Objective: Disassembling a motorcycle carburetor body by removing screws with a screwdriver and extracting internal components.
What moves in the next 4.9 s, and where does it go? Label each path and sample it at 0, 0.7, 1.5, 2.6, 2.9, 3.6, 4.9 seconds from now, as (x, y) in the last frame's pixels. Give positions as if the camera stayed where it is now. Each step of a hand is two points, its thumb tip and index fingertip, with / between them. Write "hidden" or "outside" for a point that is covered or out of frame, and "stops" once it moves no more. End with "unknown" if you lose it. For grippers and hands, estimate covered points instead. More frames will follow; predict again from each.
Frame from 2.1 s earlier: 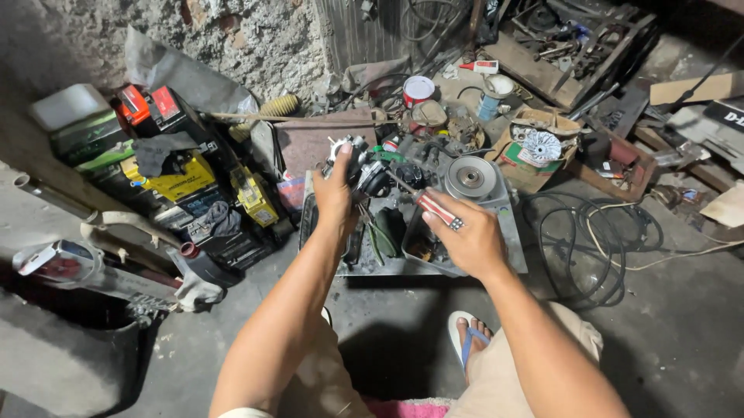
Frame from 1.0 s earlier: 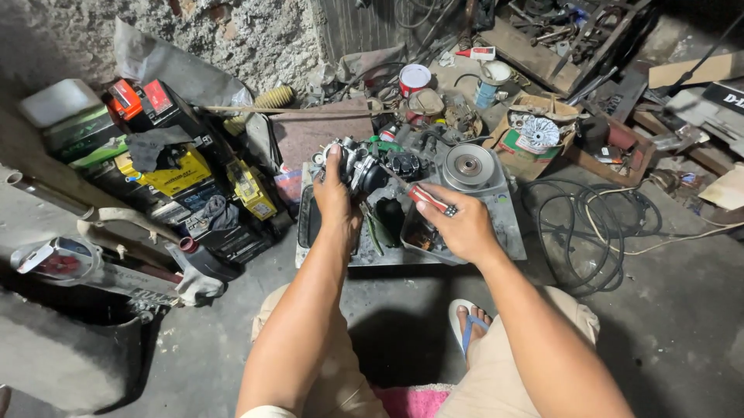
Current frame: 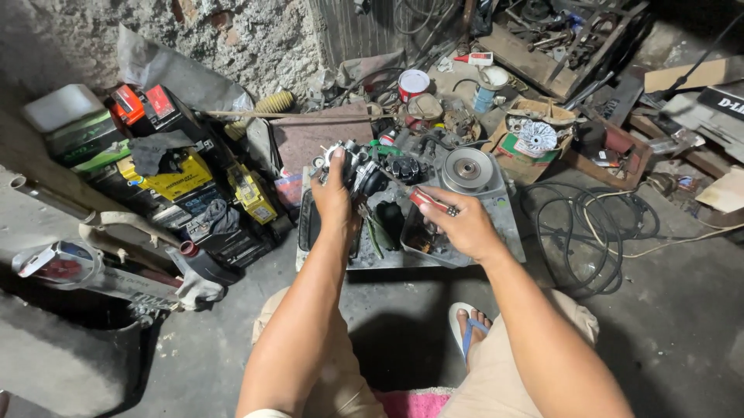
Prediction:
screwdriver with stars-and-stripes handle: (418, 196) (418, 194) (419, 192) (415, 188) (414, 185) (411, 182) (425, 180)
left hand: (335, 154)/(320, 172) (339, 158)/(323, 170) (337, 155)/(319, 172) (328, 165)/(314, 185) (324, 159)/(315, 180) (322, 163)/(314, 182) (335, 153)/(318, 168)
right hand: (424, 209)/(423, 189) (420, 207)/(418, 187) (445, 194)/(440, 196) (453, 184)/(437, 191) (432, 196)/(440, 187) (431, 196)/(442, 182) (480, 171)/(456, 183)

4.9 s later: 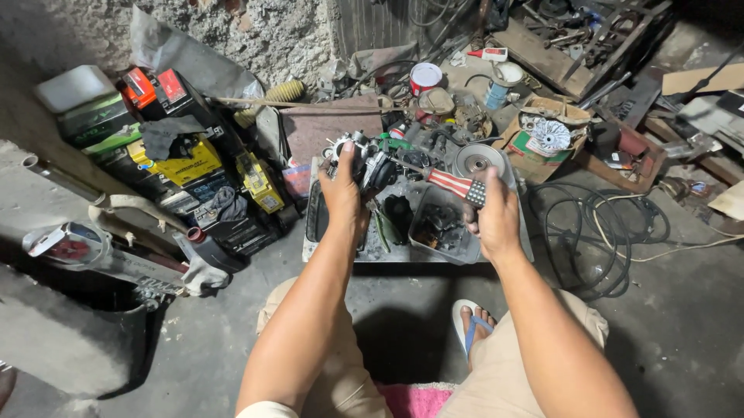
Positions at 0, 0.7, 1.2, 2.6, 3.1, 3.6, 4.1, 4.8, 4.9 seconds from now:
right hand: (493, 169)/(467, 181) (475, 173)/(471, 172) (485, 171)/(467, 179) (467, 178)/(472, 172) (472, 177)/(469, 171) (465, 181)/(467, 172) (470, 177)/(466, 174) (458, 182)/(474, 167) (475, 175)/(471, 174)

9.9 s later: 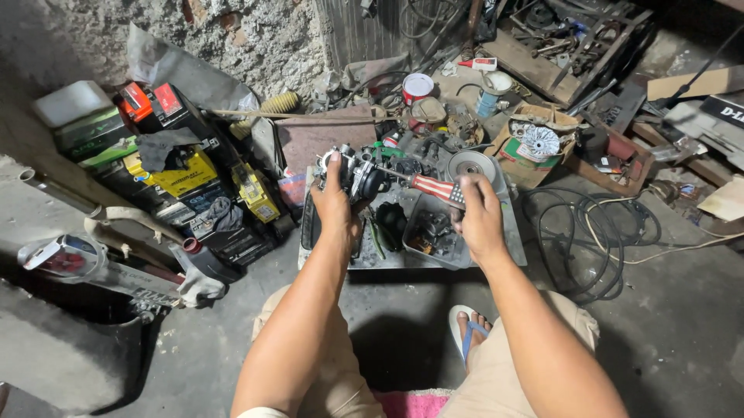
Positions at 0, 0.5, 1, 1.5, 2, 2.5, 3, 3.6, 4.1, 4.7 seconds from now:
right hand: (465, 179)/(456, 182) (454, 185)/(461, 173) (465, 180)/(455, 182) (448, 188)/(459, 177) (465, 179)/(456, 181) (453, 187)/(462, 174) (452, 187)/(465, 173) (452, 187)/(464, 174) (469, 179)/(460, 182) (469, 178)/(460, 184)

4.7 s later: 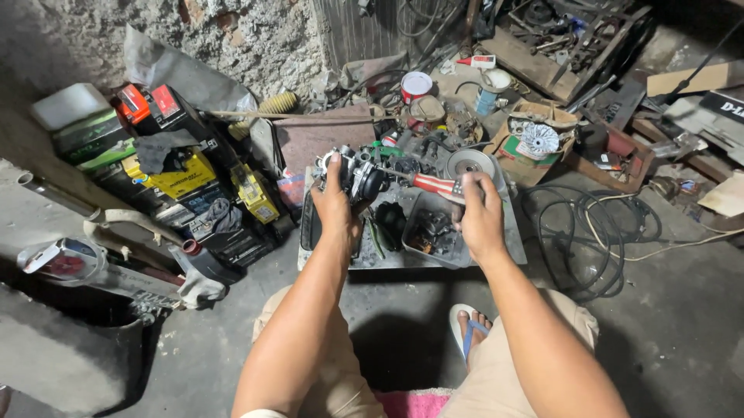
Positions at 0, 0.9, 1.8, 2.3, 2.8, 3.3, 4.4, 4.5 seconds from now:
metal carburetor with black cap: (353, 175) (353, 175) (354, 174) (353, 175) (371, 177) (380, 176) (365, 179) (361, 179)
screwdriver with stars-and-stripes handle: (421, 180) (418, 181) (424, 178) (439, 164) (441, 168) (438, 167) (435, 189) (435, 190)
left hand: (336, 157)/(321, 180) (334, 156)/(322, 179) (333, 153)/(343, 172) (333, 153)/(347, 171) (349, 153)/(358, 171) (367, 153)/(349, 182) (344, 155)/(345, 181) (338, 156)/(339, 181)
right hand: (468, 177)/(459, 183) (466, 179)/(456, 182) (467, 176)/(462, 180) (472, 177)/(464, 173) (412, 171)/(417, 175) (409, 172)/(413, 172) (431, 209)/(437, 209) (427, 207)/(437, 209)

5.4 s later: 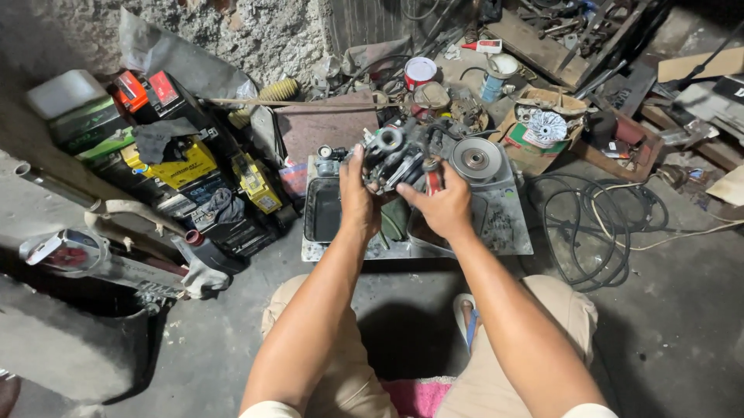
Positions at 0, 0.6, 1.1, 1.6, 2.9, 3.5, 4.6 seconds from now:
metal carburetor with black cap: (393, 159) (393, 164) (379, 166) (383, 170) (353, 161) stops
screwdriver with stars-and-stripes handle: (432, 173) (438, 170) (437, 172) (450, 159) (404, 200) (402, 207) (405, 212)
left hand: (359, 146)/(359, 152) (371, 144)/(366, 150) (371, 153)/(354, 167) (363, 139)/(373, 154) (329, 138)/(341, 143) (335, 155)/(326, 161) (347, 153)/(323, 167)
right hand: (399, 190)/(427, 164) (412, 170)/(413, 184) (404, 182)/(429, 176) (428, 174)/(448, 169) (411, 212)/(407, 194) (411, 218)/(408, 202) (410, 218)/(396, 196)

